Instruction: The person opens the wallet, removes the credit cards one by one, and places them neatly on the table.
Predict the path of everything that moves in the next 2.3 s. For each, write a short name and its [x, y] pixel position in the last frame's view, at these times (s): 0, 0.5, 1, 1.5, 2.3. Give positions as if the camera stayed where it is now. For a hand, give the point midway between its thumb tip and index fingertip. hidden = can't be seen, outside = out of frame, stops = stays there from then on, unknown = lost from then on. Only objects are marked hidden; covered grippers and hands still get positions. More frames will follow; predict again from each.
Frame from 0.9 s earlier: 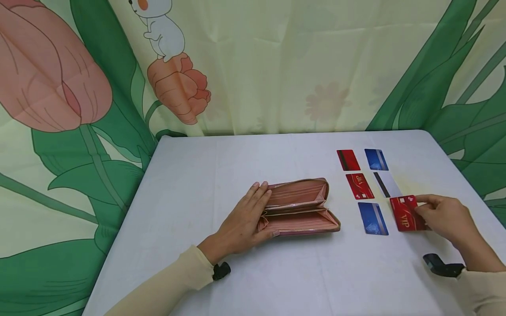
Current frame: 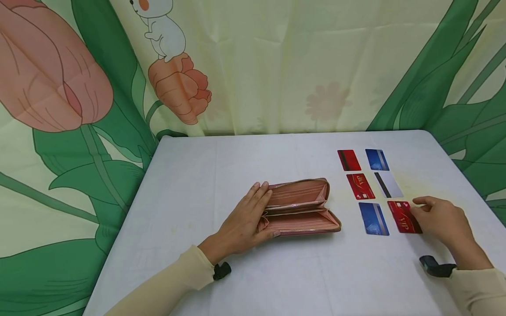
mauve zip wallet: hidden [298, 207] [296, 201] [293, 197] [283, 189]
right hand: [422, 208] [415, 204] [398, 185] [321, 187] [312, 173]

